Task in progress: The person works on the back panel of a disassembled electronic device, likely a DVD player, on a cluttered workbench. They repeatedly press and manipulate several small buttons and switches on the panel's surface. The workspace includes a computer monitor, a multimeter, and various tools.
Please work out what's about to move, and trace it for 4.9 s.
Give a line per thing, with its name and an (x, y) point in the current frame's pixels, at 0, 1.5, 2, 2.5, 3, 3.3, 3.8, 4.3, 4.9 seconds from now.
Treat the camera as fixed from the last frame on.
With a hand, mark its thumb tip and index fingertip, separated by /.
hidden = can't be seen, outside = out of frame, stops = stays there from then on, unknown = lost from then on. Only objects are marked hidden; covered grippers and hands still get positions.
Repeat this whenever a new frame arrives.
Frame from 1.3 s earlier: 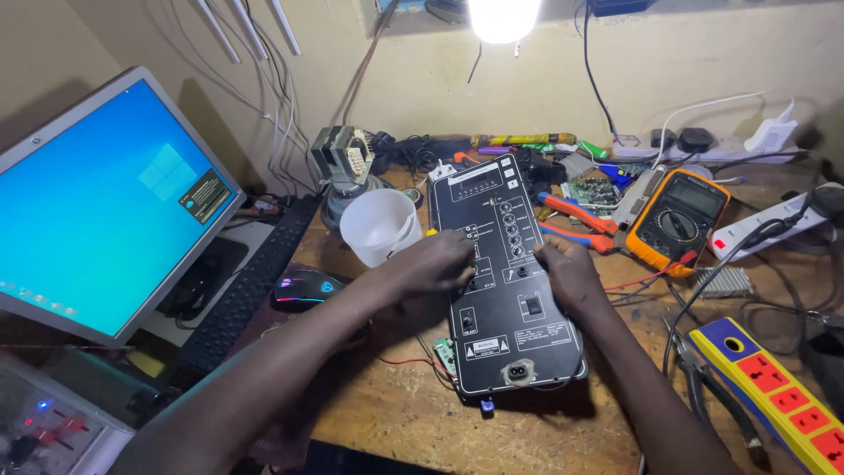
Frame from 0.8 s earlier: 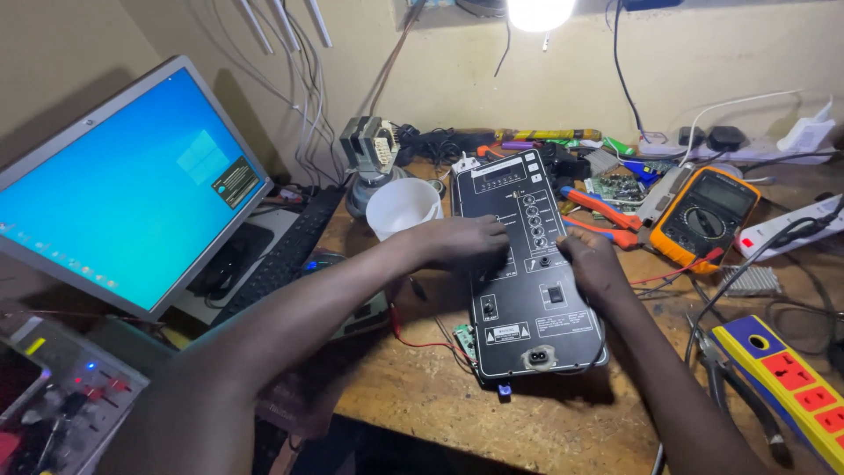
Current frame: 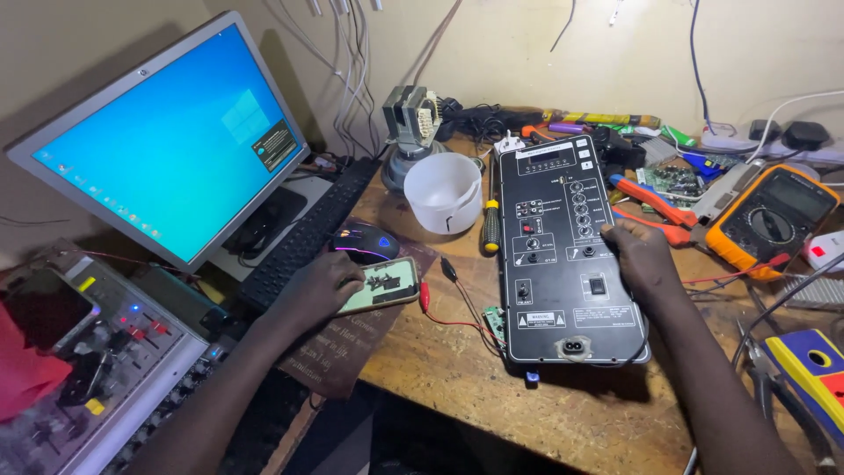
left hand: (360, 288)/(361, 284) (585, 213)/(583, 205) (443, 212)/(454, 204) (354, 257)/(363, 233) (349, 280)/(355, 276) (355, 285)/(356, 275) (358, 290)/(354, 283) (366, 289)/(354, 282) (544, 210)/(546, 204)

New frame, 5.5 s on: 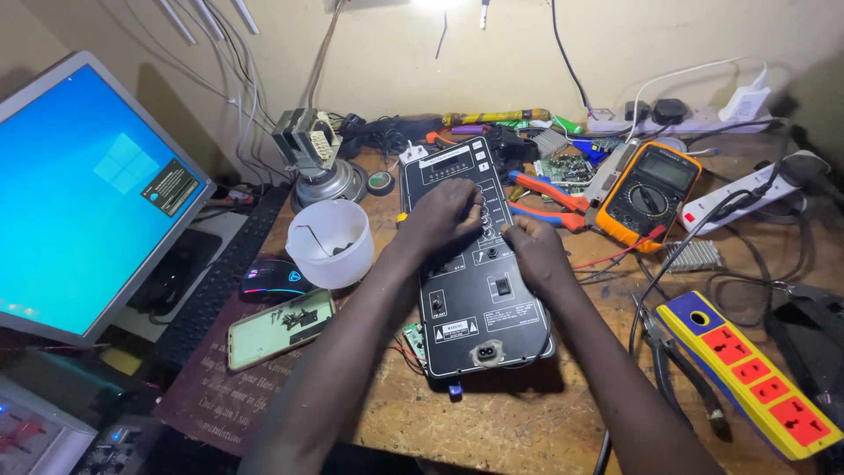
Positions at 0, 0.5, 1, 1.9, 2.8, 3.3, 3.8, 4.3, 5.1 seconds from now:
left hand: (478, 207)/(474, 199) (475, 195)/(475, 192) (480, 186)/(481, 184) (470, 198)/(476, 189) (479, 212)/(484, 202) (479, 214)/(481, 191) (474, 217)/(479, 202) (483, 228)/(489, 212) (479, 232)/(478, 220)
right hand: (501, 232)/(493, 244) (500, 232)/(491, 243) (501, 230)/(491, 241) (498, 232)/(489, 243) (503, 232)/(495, 244) (502, 231)/(495, 243) (500, 232)/(492, 244) (502, 229)/(493, 242) (502, 232)/(491, 208)

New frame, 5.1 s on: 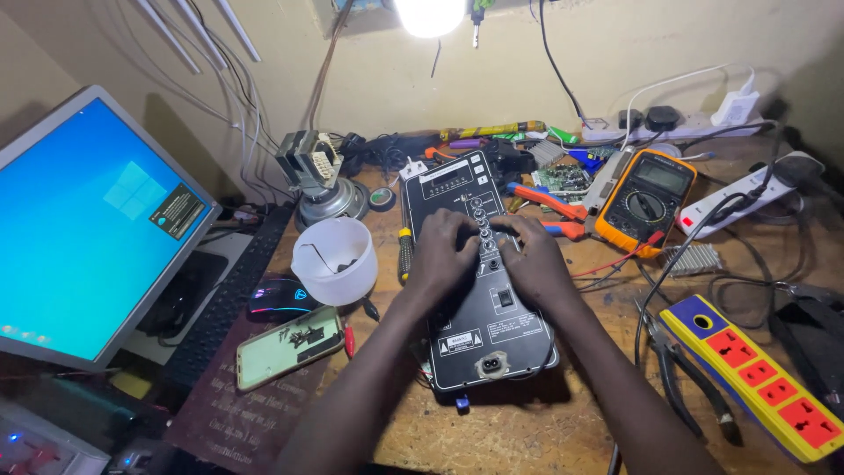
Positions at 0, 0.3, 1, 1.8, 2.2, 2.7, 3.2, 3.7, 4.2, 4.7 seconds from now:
left hand: (480, 243)/(478, 232) (480, 239)/(479, 229) (484, 234)/(476, 230) (468, 239)/(468, 229) (471, 243)/(472, 230) (478, 237)/(482, 232) (476, 239)/(471, 228) (472, 238)/(463, 223) (478, 239)/(484, 231) (484, 237)/(480, 230)
right hand: (503, 242)/(490, 219) (499, 244)/(485, 234) (498, 243)/(485, 227) (497, 243)/(482, 229) (497, 249)/(485, 237) (497, 248)/(490, 230) (498, 244)/(484, 229) (500, 251)/(488, 235) (498, 250)/(488, 235) (496, 245)/(496, 228)

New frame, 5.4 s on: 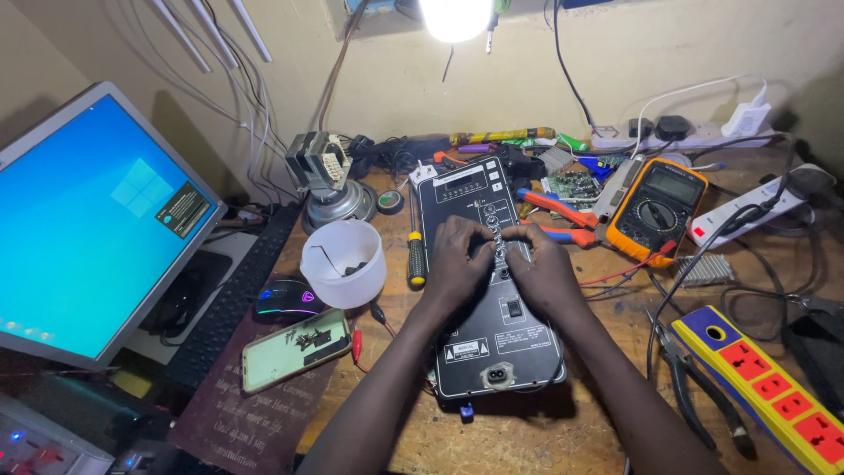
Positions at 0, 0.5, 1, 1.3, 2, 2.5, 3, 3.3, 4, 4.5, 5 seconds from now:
right hand: (512, 258)/(500, 242) (511, 255)/(494, 239) (508, 257)/(499, 244) (510, 249)/(514, 233) (516, 252)/(518, 235) (516, 252)/(519, 237) (512, 255)/(508, 237) (513, 257)/(505, 239) (510, 256)/(498, 238) stops

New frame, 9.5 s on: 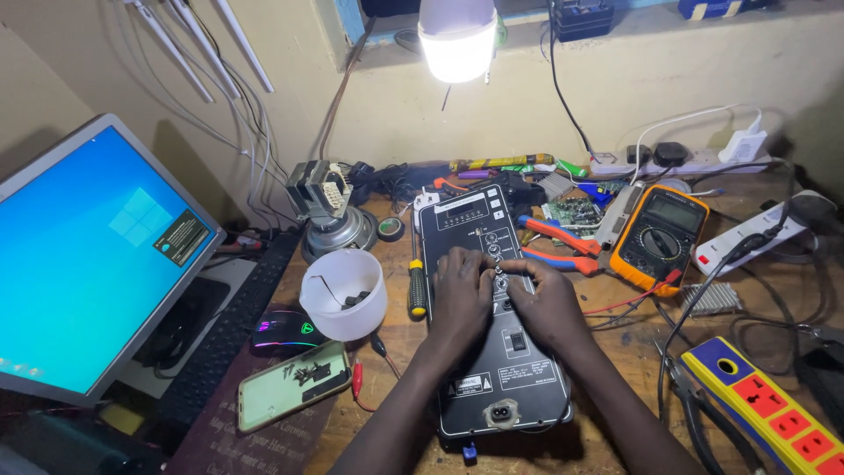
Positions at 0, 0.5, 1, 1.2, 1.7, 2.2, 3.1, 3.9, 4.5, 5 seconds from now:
right hand: (513, 287)/(496, 268) (512, 288)/(500, 271) (511, 288)/(497, 272) (513, 288)/(499, 271) (514, 287)/(500, 272) (515, 283)/(516, 260) (512, 288)/(503, 269) (514, 282)/(511, 262) stops

